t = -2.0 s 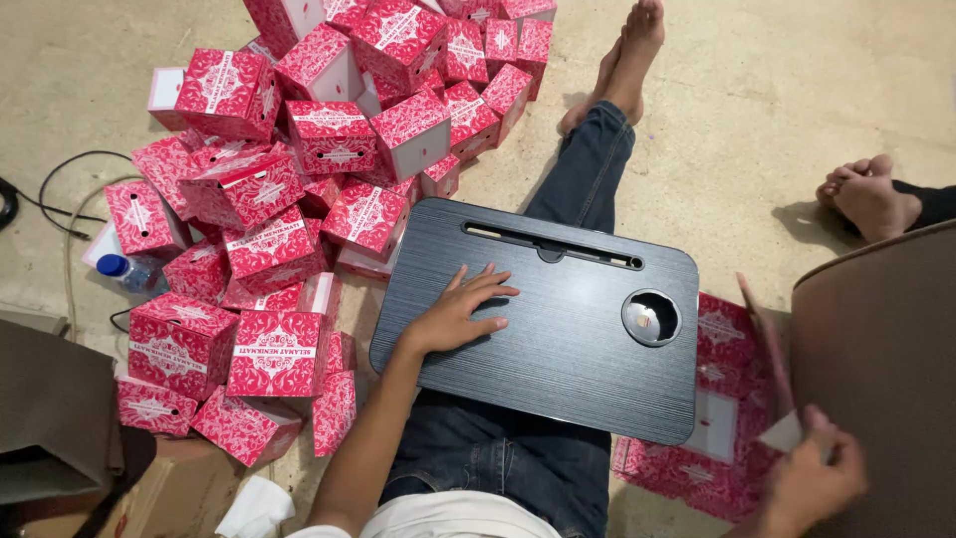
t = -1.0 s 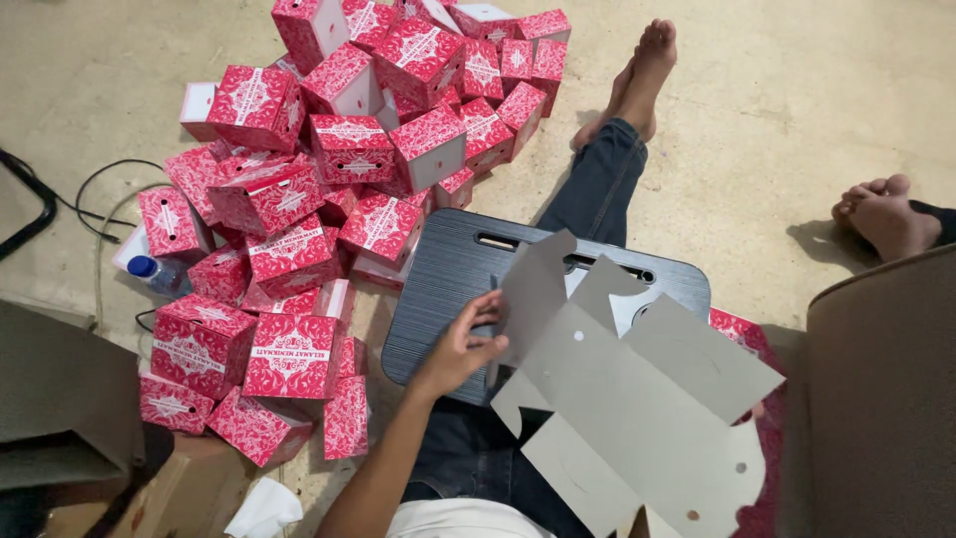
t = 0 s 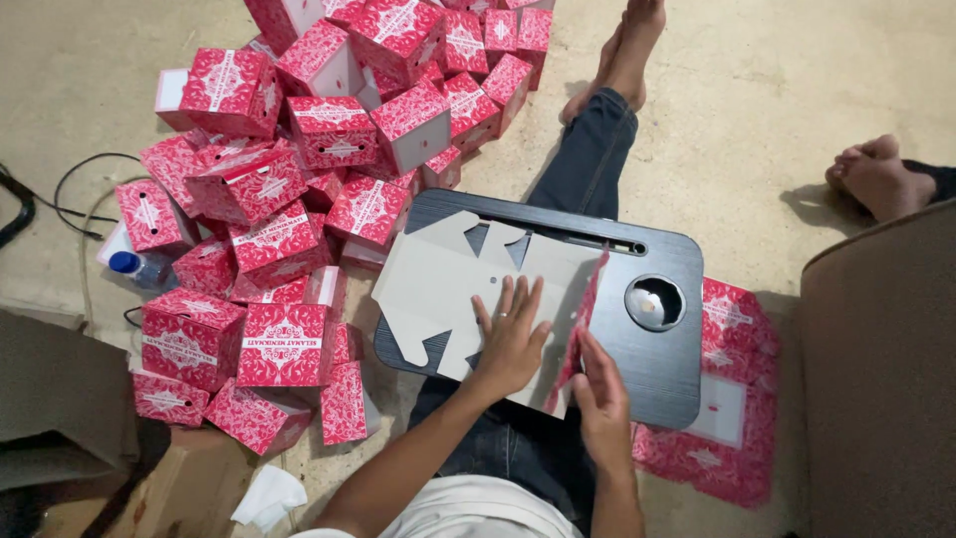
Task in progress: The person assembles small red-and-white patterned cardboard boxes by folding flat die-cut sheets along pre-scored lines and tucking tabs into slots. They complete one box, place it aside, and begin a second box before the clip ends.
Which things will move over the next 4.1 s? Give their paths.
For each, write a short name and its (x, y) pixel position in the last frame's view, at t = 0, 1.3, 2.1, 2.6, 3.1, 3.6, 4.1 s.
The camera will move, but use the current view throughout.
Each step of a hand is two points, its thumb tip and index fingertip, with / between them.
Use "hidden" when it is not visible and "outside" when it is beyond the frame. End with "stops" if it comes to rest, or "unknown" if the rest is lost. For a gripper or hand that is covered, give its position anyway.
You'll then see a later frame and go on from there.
left hand: (549, 320)/(541, 279) (563, 374)/(562, 311) (559, 353)/(544, 345) (529, 329)/(535, 322) (504, 324)/(515, 320) (473, 330)/(491, 300) (520, 390)/(502, 306)
right hand: (576, 374)/(584, 336) (567, 346)/(591, 298) (574, 392)/(588, 352) (559, 396)/(567, 332) (517, 389)/(529, 334) (510, 410)/(502, 363) (517, 418)/(532, 346)

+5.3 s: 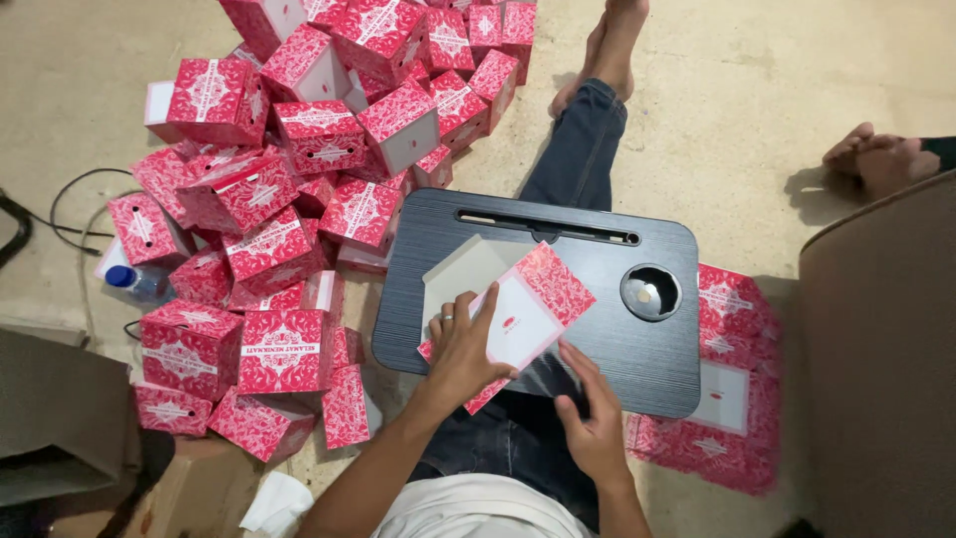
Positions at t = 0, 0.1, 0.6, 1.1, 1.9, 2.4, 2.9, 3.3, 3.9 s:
red-and-white die-cut cardboard box sheet: (502, 314) (508, 316) (600, 362) (551, 318) (505, 307) (506, 309) (502, 316) (503, 315) (516, 324)
left hand: (520, 378)/(494, 287) (516, 363)/(494, 283) (515, 345)/(510, 353) (439, 309)/(471, 312) (481, 305)/(486, 273) (519, 338)/(523, 299) (519, 342)/(521, 303) (516, 339)/(519, 298) (534, 330)/(514, 285)
right hand: (559, 395)/(561, 352) (585, 394)/(573, 375) (633, 396)/(581, 359) (704, 369)/(633, 337) (520, 377)/(525, 323) (533, 372)/(555, 317) (547, 314)/(563, 267) (544, 354)/(551, 305) (518, 419)/(518, 368)

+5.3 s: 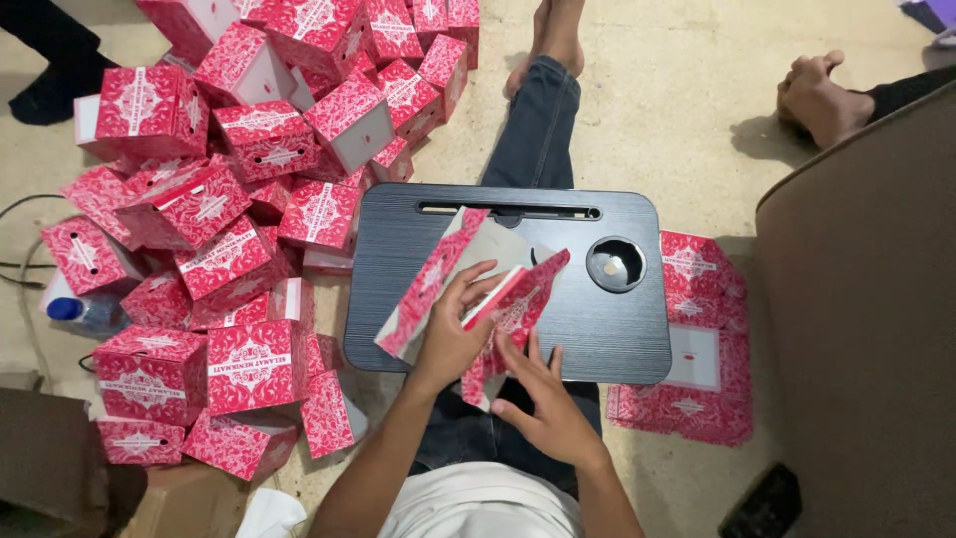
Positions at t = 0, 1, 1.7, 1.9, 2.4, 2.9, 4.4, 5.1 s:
red-and-white die-cut cardboard box sheet: (475, 302) (504, 270) (498, 263) (505, 253) (503, 249) (500, 248) (504, 261) (499, 275)
left hand: (496, 312)/(497, 264) (523, 363)/(523, 317) (526, 359)/(517, 306) (520, 342)/(517, 294) (524, 356)/(518, 293) (518, 356)/(518, 293) (497, 354)/(510, 308) (462, 360)/(499, 321)
right hand: (491, 403)/(499, 336) (522, 390)/(513, 350) (526, 382)/(537, 328) (524, 372)/(537, 320) (526, 343)/(545, 296) (523, 318)/(541, 278) (496, 340)/(507, 286) (521, 364)/(546, 315)

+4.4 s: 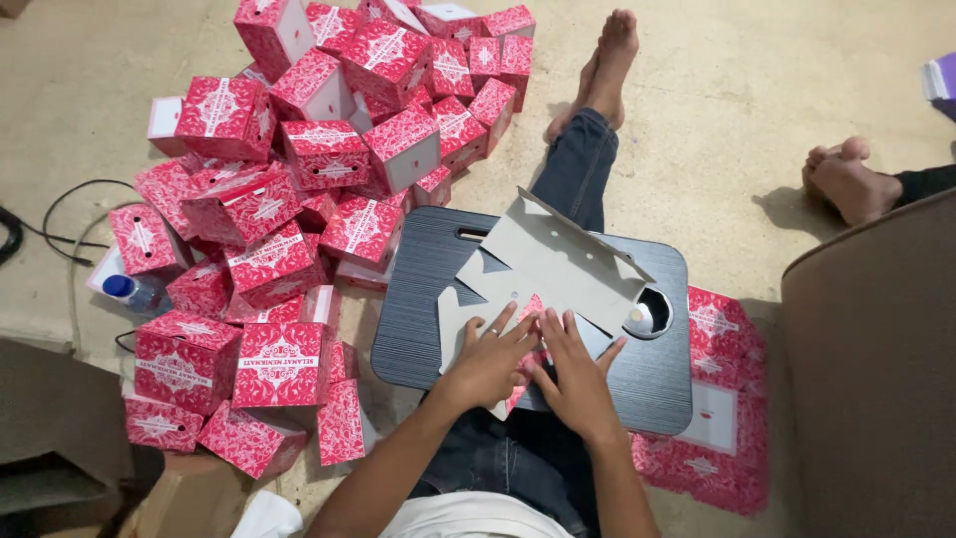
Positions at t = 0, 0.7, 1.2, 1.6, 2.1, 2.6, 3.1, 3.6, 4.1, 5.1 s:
red-and-white die-cut cardboard box sheet: (538, 291) (531, 304) (538, 298) (530, 294) (529, 286) (524, 291) (529, 292) (520, 291) (496, 308) (493, 306)
left hand: (520, 382)/(538, 338) (485, 383)/(526, 349) (474, 389)/(531, 343) (520, 354)/(531, 342) (563, 340)/(552, 318) (549, 321)/(539, 273) (554, 329)/(556, 303) (554, 329)/(556, 304) (496, 351)/(507, 339) (500, 346)/(516, 326)
right hand: (523, 367)/(538, 316) (545, 393)/(576, 347) (554, 418)/(569, 351) (612, 381)/(618, 316) (609, 301)/(606, 269) (596, 304)/(633, 274) (577, 334)/(573, 317) (596, 309)/(604, 288) (537, 397)/(541, 347) (517, 383)/(549, 331)

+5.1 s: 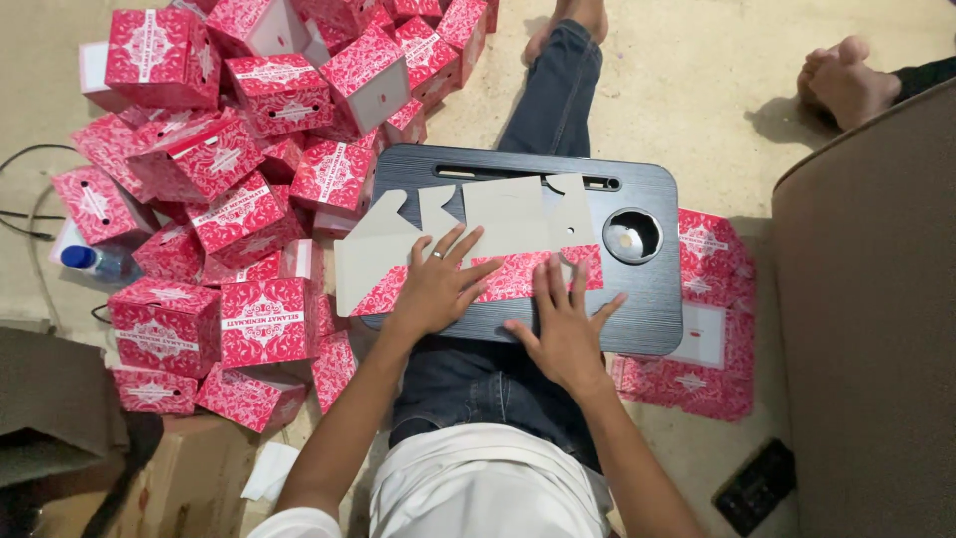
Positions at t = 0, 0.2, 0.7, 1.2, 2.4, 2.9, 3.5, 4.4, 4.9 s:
red-and-white die-cut cardboard box sheet: (475, 247) (473, 246) (478, 247) (476, 247) (507, 226) (522, 221) (528, 219) stops
left hand: (486, 287)/(501, 265) (490, 281)/(502, 251) (488, 283)/(504, 251) (496, 293)/(503, 251) (505, 325)/(488, 255) (529, 320)/(504, 259) (534, 325)/(506, 258) (506, 329)/(519, 263) (508, 329)/(522, 273)
right hand: (505, 322)/(535, 267) (466, 337)/(491, 278) (515, 369)/(521, 314) (547, 327)/(568, 275) (586, 327)/(630, 293) (512, 371)/(528, 321) (522, 377)/(543, 309) (513, 335)/(538, 278) (520, 274)/(555, 220)

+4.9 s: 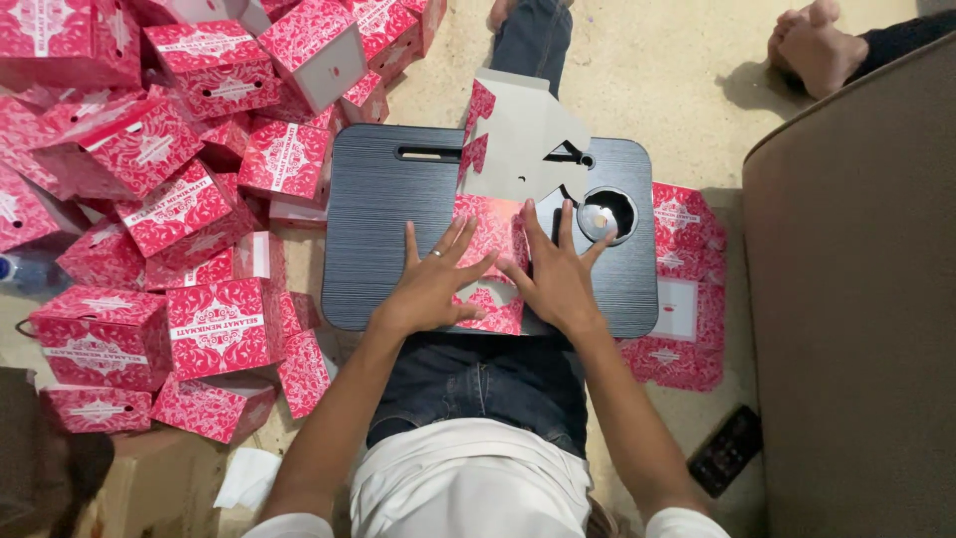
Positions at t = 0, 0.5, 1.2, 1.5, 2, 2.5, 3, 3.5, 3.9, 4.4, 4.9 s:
red-and-white die-cut cardboard box sheet: (508, 202) (506, 213) (492, 209) (486, 212) (489, 206) (495, 229) (491, 230) (462, 254) (463, 253) (458, 285) (459, 273)
left hand: (484, 318)/(496, 259) (417, 293)/(456, 237) (500, 281)/(499, 233) (495, 257)/(484, 210) (497, 253)/(497, 213) (492, 286)/(507, 265) (485, 294)/(502, 272) (473, 288)/(452, 287) (481, 279)/(512, 250) (505, 323)/(527, 308) (542, 365)/(574, 332)
right hand: (495, 262)/(529, 202) (475, 326)/(483, 273) (507, 334)/(524, 297) (508, 304)/(518, 270) (490, 281)/(500, 234) (515, 293)/(520, 248) (539, 290)/(545, 247) (556, 305)/(554, 295) (543, 279)/(551, 262) (550, 284)/(552, 259) (547, 284)/(589, 242)

